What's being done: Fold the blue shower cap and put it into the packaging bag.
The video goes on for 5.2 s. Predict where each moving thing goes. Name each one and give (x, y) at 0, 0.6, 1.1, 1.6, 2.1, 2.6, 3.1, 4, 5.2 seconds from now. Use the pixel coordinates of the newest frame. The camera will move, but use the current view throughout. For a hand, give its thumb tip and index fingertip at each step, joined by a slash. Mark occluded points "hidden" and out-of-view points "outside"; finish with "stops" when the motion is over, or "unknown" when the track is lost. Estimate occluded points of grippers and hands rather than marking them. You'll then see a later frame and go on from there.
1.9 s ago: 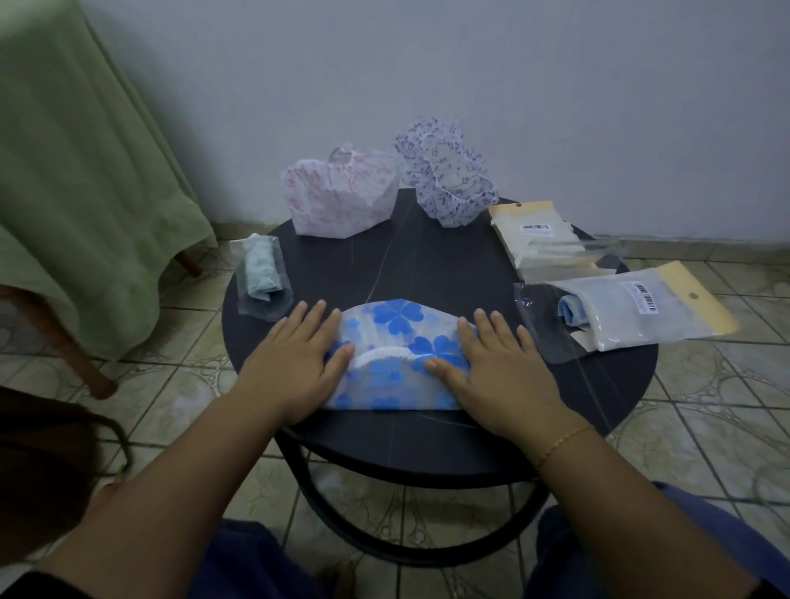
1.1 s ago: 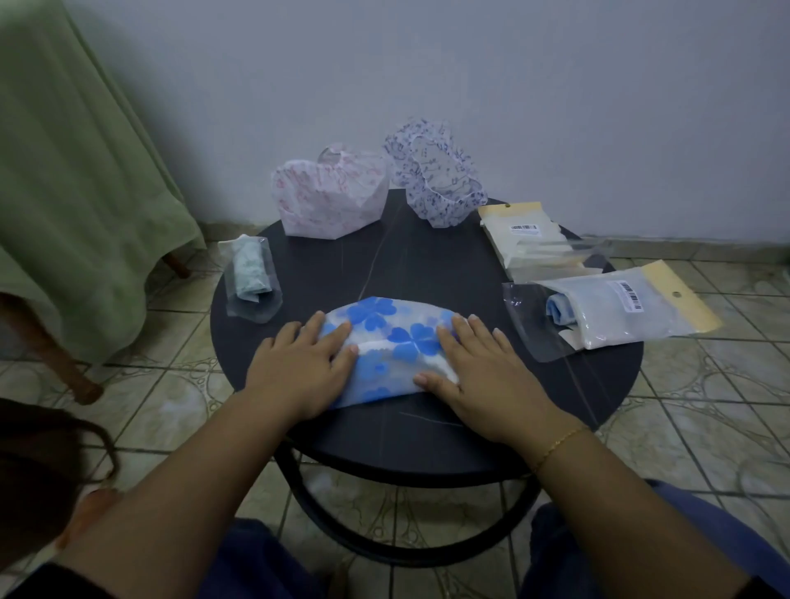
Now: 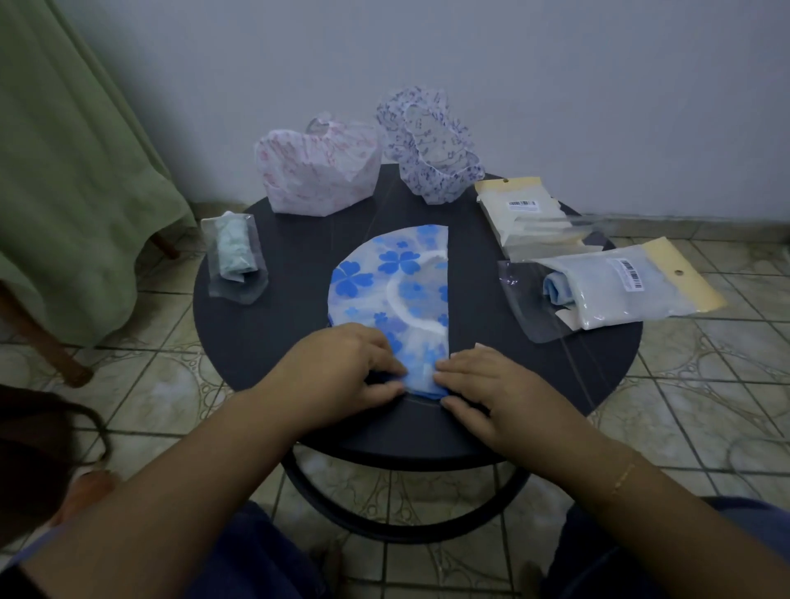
blue floral shower cap: (395, 305) (408, 296) (409, 295) (410, 295) (409, 294) (408, 290) (411, 293) (412, 292) (409, 284)
left hand: (408, 384)/(409, 370) (422, 359)/(422, 358) (424, 354)/(417, 334) (401, 360)/(416, 344) (421, 376)/(425, 364) (430, 361)/(423, 367) (416, 346)/(414, 340) (421, 332)/(402, 343) (433, 337)/(440, 323)
right hand: (442, 397)/(433, 381) (444, 360)/(443, 339) (443, 352)/(455, 342) (449, 346)/(450, 345) (450, 348)/(448, 344) (440, 378)/(447, 369) (448, 337)/(454, 334) (451, 355)/(442, 349) (442, 352)/(435, 324)

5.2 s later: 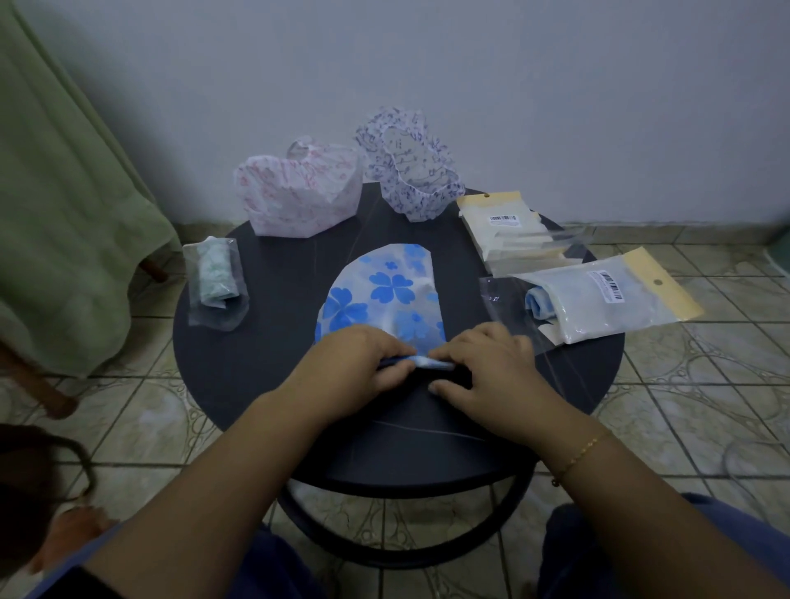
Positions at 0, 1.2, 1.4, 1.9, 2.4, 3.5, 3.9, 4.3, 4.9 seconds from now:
blue floral shower cap: (389, 306) (391, 306) (392, 306) (393, 304) (398, 309) (400, 300) (398, 325) (399, 341) (406, 331)
left hand: (415, 359)/(422, 343) (380, 326)/(374, 337) (382, 331)/(366, 326) (379, 361)/(375, 331) (372, 347)/(360, 329) (406, 339)/(413, 308) (392, 379)/(411, 339) (385, 385)/(406, 347) (397, 385)/(409, 336)
right hand: (425, 374)/(417, 345) (421, 349)/(414, 316) (420, 357)/(422, 335) (416, 358)/(408, 322) (430, 339)/(433, 336) (411, 347)/(411, 308) (411, 346)/(402, 311) (407, 327)/(421, 302) (398, 401)/(403, 355)

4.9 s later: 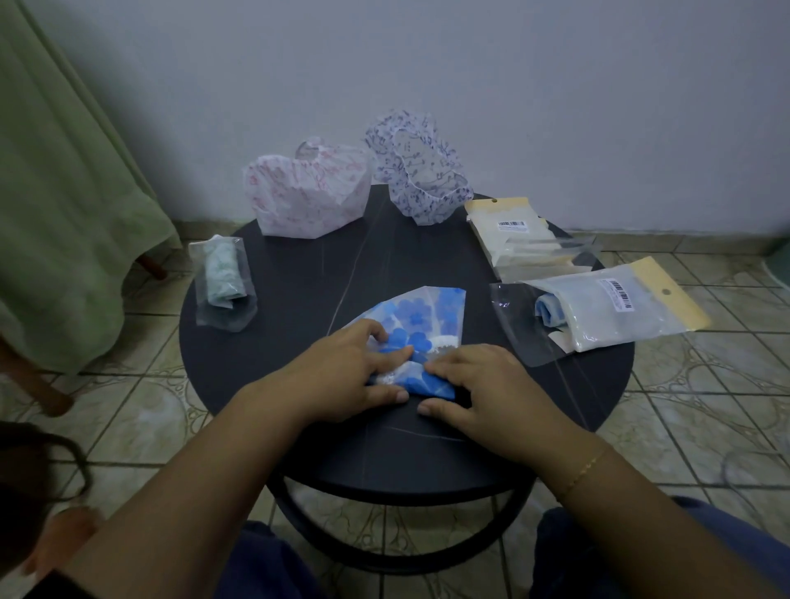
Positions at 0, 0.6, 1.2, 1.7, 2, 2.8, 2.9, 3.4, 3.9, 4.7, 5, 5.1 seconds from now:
blue floral shower cap: (417, 336) (418, 327) (422, 325) (420, 323) (418, 331) (419, 339) (418, 339) (414, 337) (415, 325) (407, 321) (397, 322) (394, 325)
left hand: (408, 390)/(419, 340) (408, 337)/(380, 332) (412, 322)/(390, 317) (424, 360)/(411, 324) (410, 358)/(412, 338) (410, 328)/(395, 333) (410, 327)/(396, 333) (425, 351)/(404, 322) (408, 304)/(387, 308) (396, 295)/(371, 267) (380, 300)/(348, 275) (372, 302)/(336, 279)
right hand: (412, 406)/(414, 360) (433, 344)/(436, 339) (443, 336)/(442, 333) (432, 351)/(425, 316) (441, 353)/(421, 321) (441, 330)/(438, 332) (443, 329)/(439, 330) (428, 341)/(430, 320) (437, 313)/(428, 294) (411, 333)/(412, 290) (418, 337)/(416, 295) (420, 342)/(416, 299)

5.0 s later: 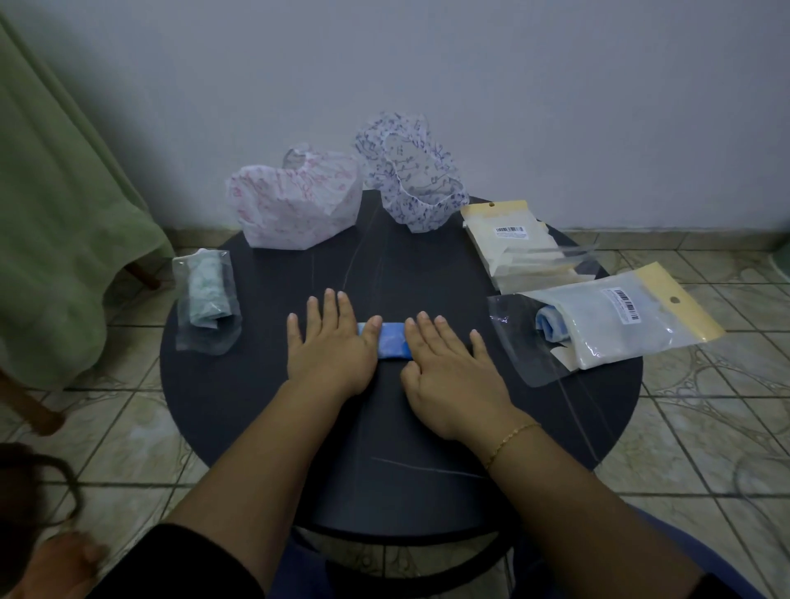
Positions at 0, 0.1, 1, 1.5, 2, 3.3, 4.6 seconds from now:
blue floral shower cap: (390, 340) (387, 343) (438, 299) (574, 248) (585, 253) (461, 345) (467, 390)
packaging bag with yellow header: (513, 241) (513, 241) (513, 241) (513, 241) (520, 236) (404, 333) (367, 317)
left hand: (372, 316)/(339, 290) (363, 319)/(326, 295) (444, 333)/(434, 322) (502, 247)/(506, 242) (488, 234)/(497, 231) (416, 418)/(411, 409) (428, 402)/(414, 338)
right hand: (412, 357)/(410, 311) (413, 362)/(410, 315) (449, 343)/(455, 307) (569, 279)/(585, 247) (580, 278)/(594, 253) (494, 358)/(471, 340) (496, 382)/(466, 379)

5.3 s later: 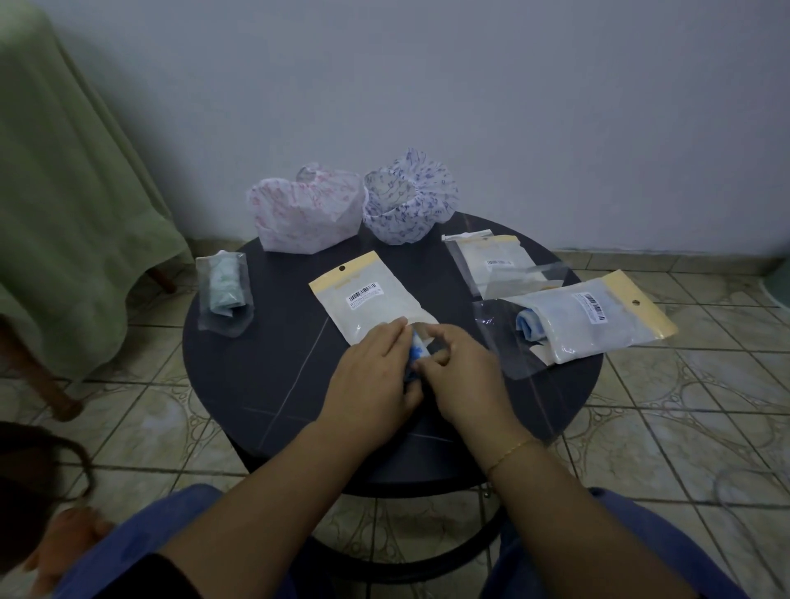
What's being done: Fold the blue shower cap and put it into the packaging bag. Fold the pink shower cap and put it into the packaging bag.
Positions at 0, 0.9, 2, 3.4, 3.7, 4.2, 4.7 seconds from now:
blue floral shower cap: (417, 352) (391, 354) (259, 289) hidden (273, 293) stops
packaging bag with yellow header: (370, 304) (368, 316) (245, 270) stops
pink shower cap: (306, 211) (306, 211) (306, 211) (391, 291) (410, 336) (394, 374) (388, 393)
left hand: (418, 380)/(406, 340) (343, 328)/(354, 330) (217, 268)/(198, 242) (290, 228)/(321, 266) (337, 276)/(349, 300) (284, 304)/(283, 328) (280, 338)/(287, 327)
right hand: (420, 355)/(420, 323) (406, 343)/(399, 319) (276, 292)/(265, 276) (456, 283)/(431, 282) (476, 316)/(462, 327) (508, 318)/(514, 350) (496, 323)/(506, 356)

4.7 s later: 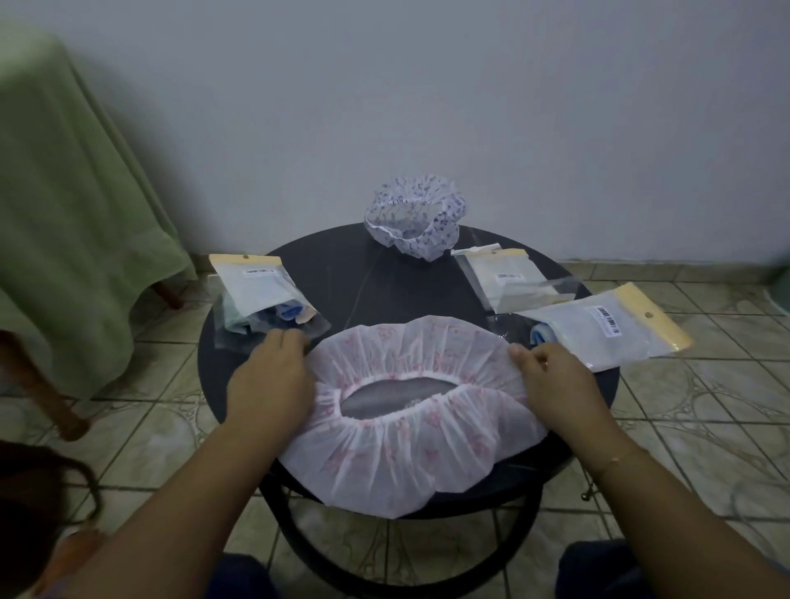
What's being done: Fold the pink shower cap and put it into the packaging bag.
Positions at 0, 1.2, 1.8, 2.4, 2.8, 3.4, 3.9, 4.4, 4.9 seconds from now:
pink shower cap: (405, 410) (424, 422) (430, 417) (417, 444) (424, 448) (430, 420) (418, 421) (397, 429) (396, 427)
left hand: (296, 356)/(302, 345) (362, 308)/(334, 347) (331, 332)/(318, 360) (379, 290)/(368, 326) (371, 306)/(357, 335) (390, 333)/(398, 299) (386, 372)/(382, 344) (375, 336)/(372, 328) (401, 371)/(384, 333)
right hand: (513, 338)/(523, 372) (492, 335)/(469, 351) (524, 344)/(525, 365) (498, 342)/(489, 346) (506, 331)/(508, 366) (479, 350)/(485, 317) (445, 382)/(454, 336) (456, 371)/(469, 345) (439, 404)/(462, 351)

